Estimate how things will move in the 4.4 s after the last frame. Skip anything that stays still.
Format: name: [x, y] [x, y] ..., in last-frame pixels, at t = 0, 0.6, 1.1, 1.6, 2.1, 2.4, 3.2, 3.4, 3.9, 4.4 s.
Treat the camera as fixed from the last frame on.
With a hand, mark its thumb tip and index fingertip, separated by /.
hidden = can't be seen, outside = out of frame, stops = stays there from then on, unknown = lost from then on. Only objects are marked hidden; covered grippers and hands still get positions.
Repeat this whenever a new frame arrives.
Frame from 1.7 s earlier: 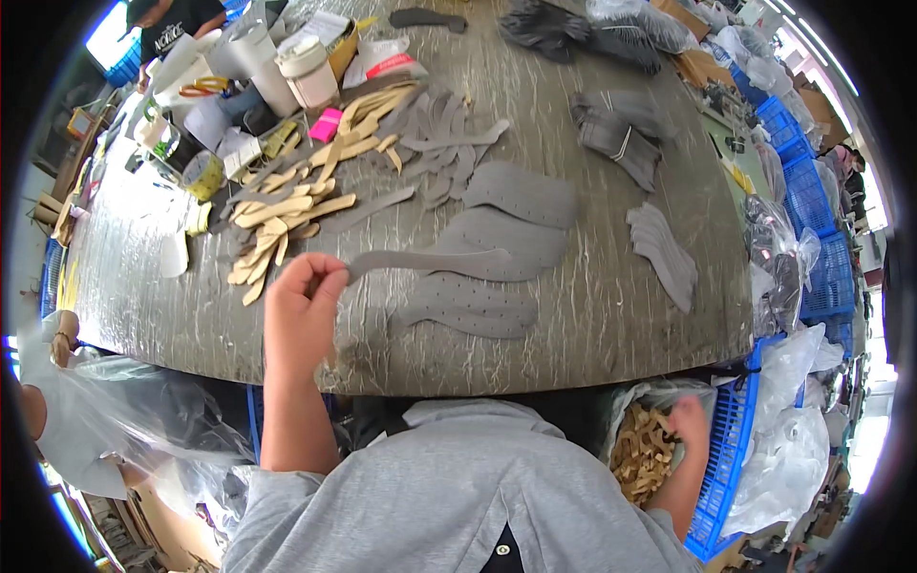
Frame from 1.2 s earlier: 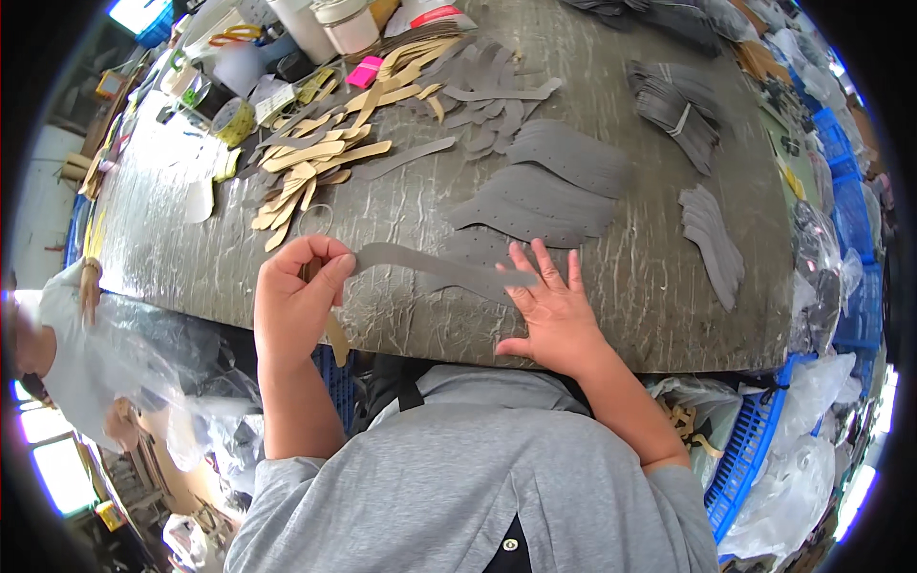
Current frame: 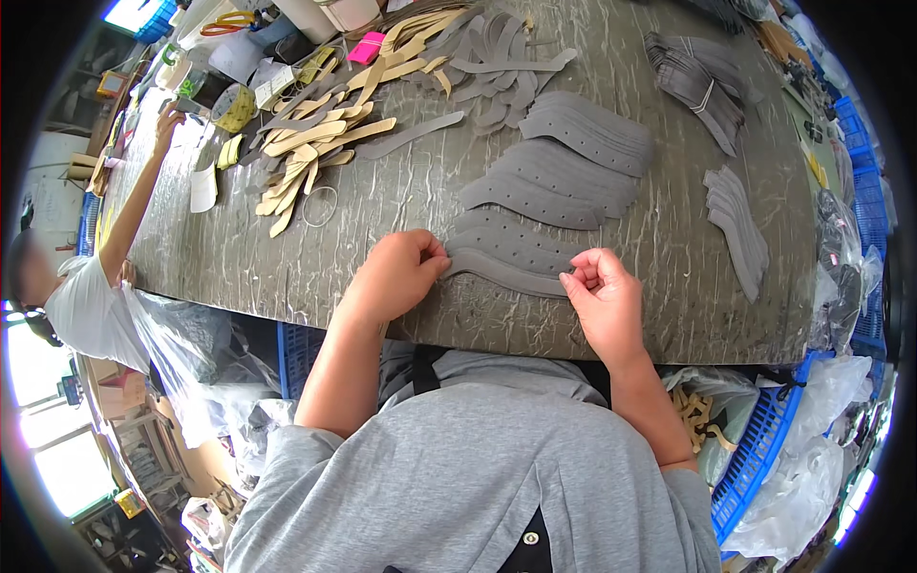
grey curved strip: [504, 278] [504, 277] [502, 274] [487, 267] [504, 275] hidden hidden hidden hidden hidden
grey curved strip: hidden hidden hidden hidden hidden [627, 230] [436, 281] [436, 285] [511, 277] [575, 271]
left hand: [442, 265]/[437, 264] [443, 261]/[438, 261] [442, 260]/[438, 258] [445, 259]/[438, 254] [448, 268]/[443, 264] [460, 262]/[463, 241] [555, 376]/[559, 234] [556, 384]/[565, 242] [563, 374]/[576, 245] [501, 258]/[502, 249]
right hand: [564, 276]/[575, 265] [562, 277]/[571, 268] [562, 278]/[572, 271] [503, 316]/[506, 279] [518, 314]/[527, 271] [644, 260]/[649, 235] [507, 306]/[495, 298] [505, 298]/[493, 294] [521, 297]/[517, 299] [634, 248]/[635, 249]

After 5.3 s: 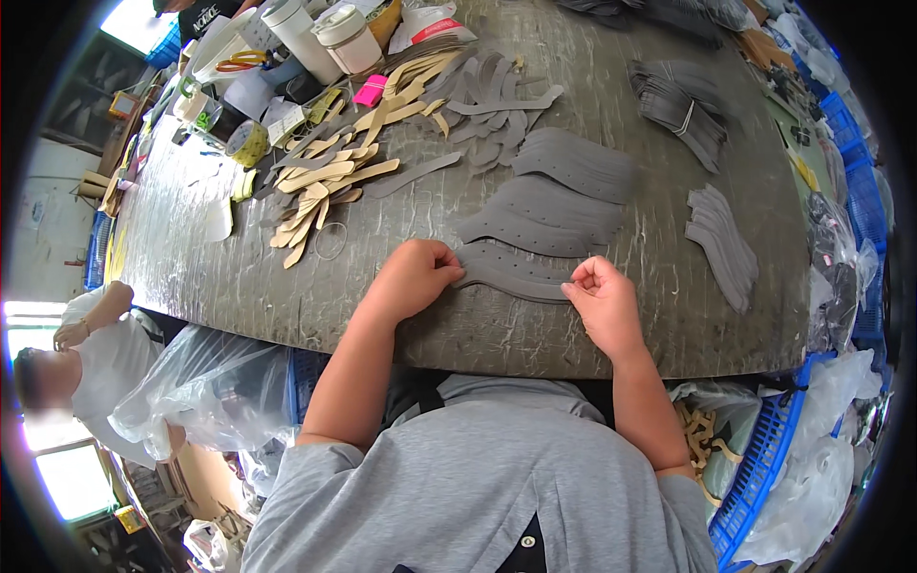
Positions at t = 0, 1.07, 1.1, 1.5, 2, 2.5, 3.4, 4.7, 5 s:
grey curved strip: hidden hidden hidden hidden [680, 236] [448, 291] [591, 318] [515, 282] [514, 281]
tan backing paper bunch: hidden hidden hidden hidden [718, 323] [686, 316] [591, 297] [595, 288] [592, 286]
left hand: [457, 273]/[453, 272] [459, 274]/[452, 269] [459, 273]/[452, 268] [456, 275]/[449, 272] [456, 255]/[451, 217] [575, 395]/[590, 264] [507, 291]/[514, 281] [459, 269]/[458, 266] [457, 270]/[457, 268]
right hand: [565, 285]/[574, 282] [567, 286]/[578, 282] [569, 286]/[580, 282] [606, 271]/[608, 265] [710, 271]/[713, 266] [515, 321]/[509, 315] [612, 276]/[611, 269] [568, 287]/[578, 284] [567, 286]/[577, 283]

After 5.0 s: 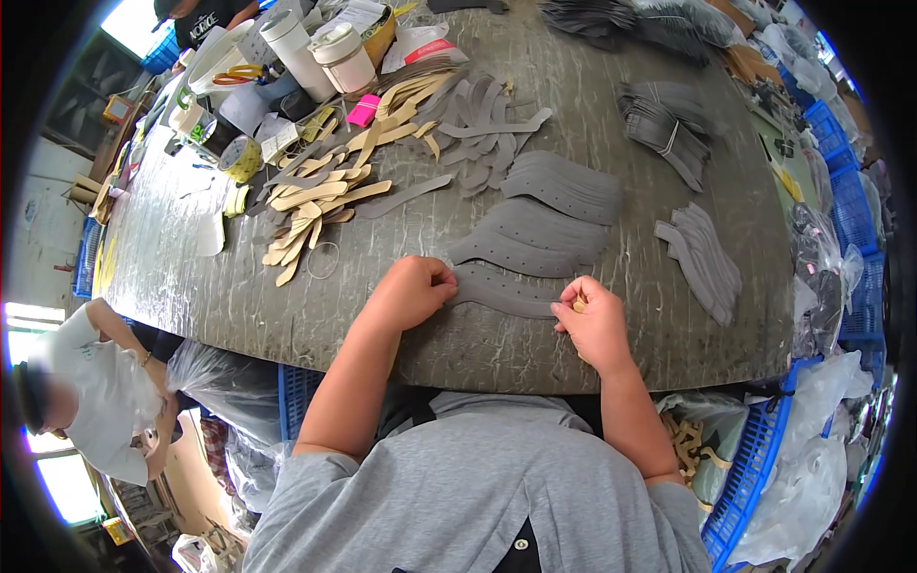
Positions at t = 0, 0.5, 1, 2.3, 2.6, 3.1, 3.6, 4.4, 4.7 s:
grey curved strip: hidden hidden hidden [520, 330] [527, 351] [456, 239] [494, 309] [510, 317] [511, 317]
tan backing paper bunch: [579, 305] [577, 311] [592, 314] [520, 384] [562, 339] [646, 300] [617, 306] [577, 313] [575, 315]
flat tan stick: hidden hidden hidden hidden hidden [361, 338] [366, 379] hidden hidden
grey perforated pieces: [507, 286] [507, 286] [516, 288] [536, 309] [536, 309] [536, 309] [536, 309] hidden hidden
grey perforated pieces: hidden hidden hidden hidden hidden [527, 258] [515, 279] [525, 279] [525, 279]
left hand: [448, 290]/[448, 288] [452, 289]/[449, 285] [451, 289]/[452, 279] [549, 364]/[554, 295] [505, 287]/[516, 267] [377, 257]/[374, 257] [411, 304]/[407, 305] [458, 303]/[452, 302] [457, 303]/[452, 299]
right hand: [555, 305]/[565, 302] [558, 309]/[574, 303] [566, 312]/[571, 299] [504, 345]/[493, 340] [559, 311]/[548, 308] [645, 261]/[649, 251] [572, 306]/[578, 288] [562, 319]/[570, 311] [560, 320]/[570, 312]

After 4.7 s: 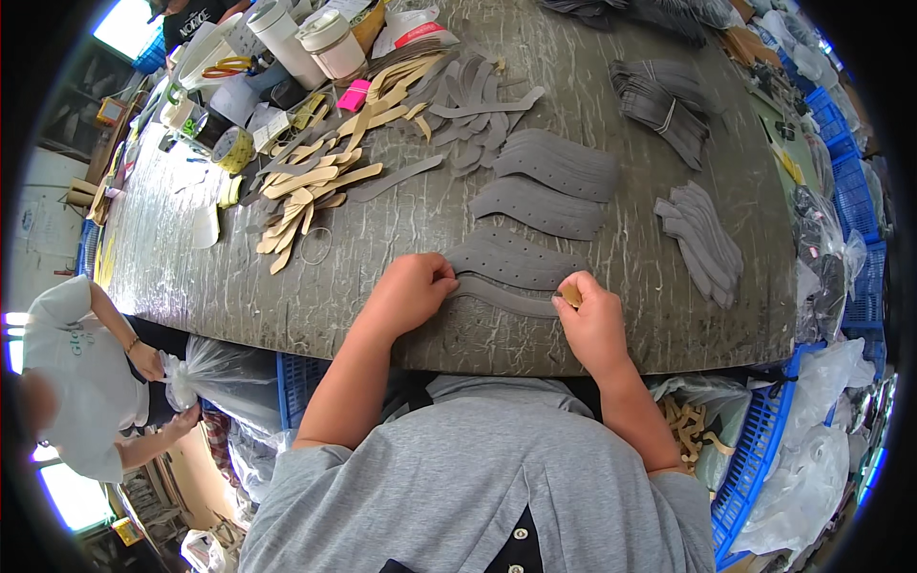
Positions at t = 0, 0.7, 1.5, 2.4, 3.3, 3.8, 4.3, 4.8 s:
grey curved strip: hidden hidden [664, 244] hidden [511, 313] [528, 335] [510, 287] [510, 283]
tan backing paper bunch: [572, 295] [618, 326] [698, 324] hidden [518, 370] [530, 366] hidden hidden
left hand: [451, 285]/[446, 281] [454, 283]/[448, 278] [453, 277]/[468, 245] [550, 394]/[563, 264] [524, 282]/[554, 272] [521, 314]/[544, 297] [426, 290]/[422, 281] [439, 283]/[436, 282]
right hand: [557, 300]/[567, 292] [552, 308]/[551, 295] [703, 276]/[705, 274] [501, 326]/[491, 314] [503, 324]/[504, 325] [541, 305]/[534, 296] [689, 431]/[693, 436] [575, 295]/[577, 282]

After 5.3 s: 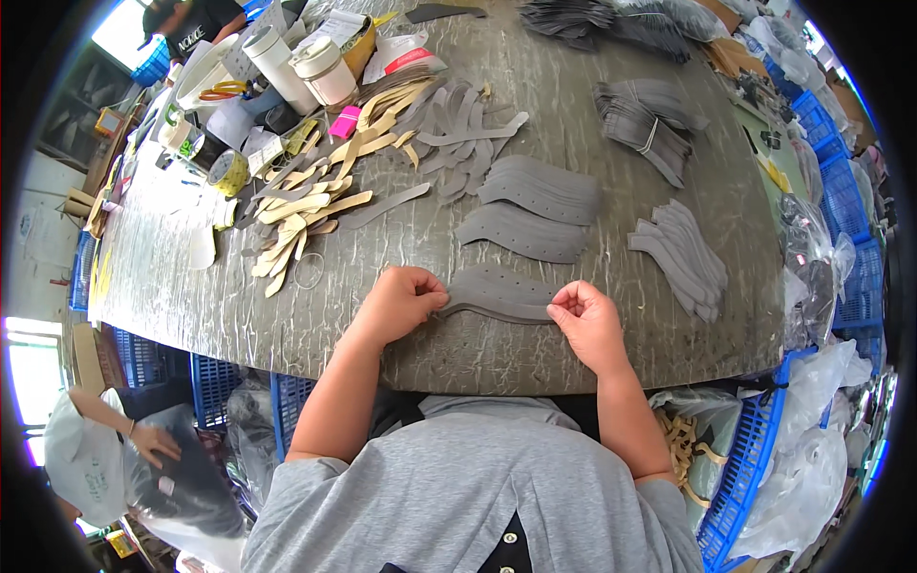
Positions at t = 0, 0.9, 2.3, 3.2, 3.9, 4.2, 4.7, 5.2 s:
grey curved strip: hidden hidden [623, 263] hidden [500, 297] stops
tan backing paper bunch: hidden hidden hidden hidden [613, 309] [602, 367] [568, 347] hidden
left hand: [443, 300]/[439, 300] [442, 303]/[439, 300] [445, 297]/[443, 267] [533, 399]/[537, 306] [449, 301]/[450, 291] [430, 294]/[429, 295] [447, 291]/[440, 289] [447, 292]/[441, 289]
right hand: [548, 308]/[555, 305] [547, 308]/[556, 307] [624, 282]/[627, 254] [479, 346]/[472, 338] [652, 274]/[655, 286] [580, 306]/[583, 294] [546, 298]/[555, 293] [545, 301]/[557, 297]

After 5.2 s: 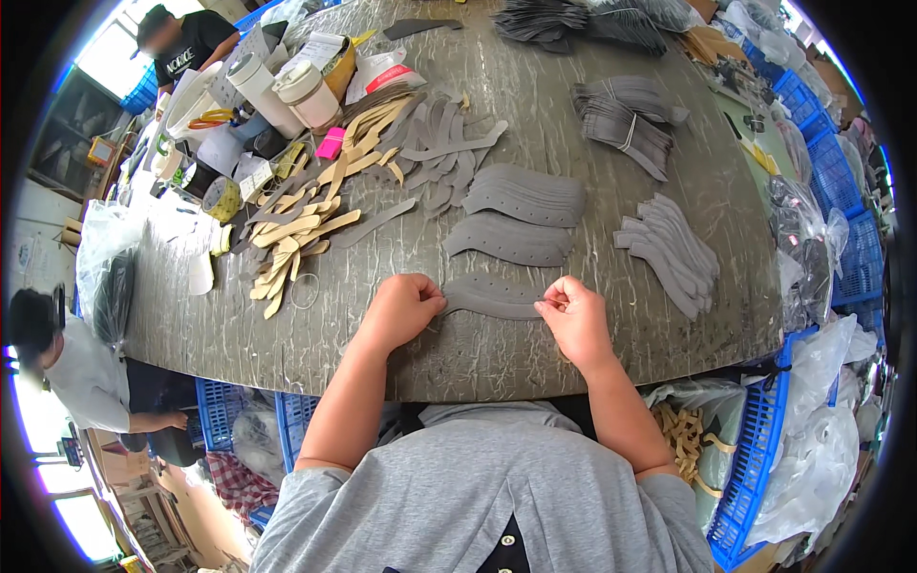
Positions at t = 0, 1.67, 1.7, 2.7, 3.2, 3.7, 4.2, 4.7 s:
grey curved strip: hidden [421, 329] [424, 332] [496, 329] [525, 345] [467, 284] [493, 300] [491, 301]
tan backing paper bunch: hidden hidden hidden [518, 378] [538, 372] [645, 308] [566, 294] [555, 291]
flat tan stick: hidden hidden hidden hidden hidden [381, 355] [389, 372] [389, 372]
left hand: [440, 303]/[435, 301] [545, 410]/[540, 292] [544, 411]/[538, 293] [486, 302]/[494, 268] [465, 300]/[485, 279] [405, 287]/[402, 285] [438, 298]/[436, 299] [438, 298]/[434, 298]
right hand: [537, 305]/[548, 300] [488, 354]/[483, 343] [485, 353]/[479, 344] [515, 323]/[507, 325] [539, 305]/[524, 313] [674, 262]/[675, 262] [542, 297]/[552, 290] [540, 292]/[552, 285]

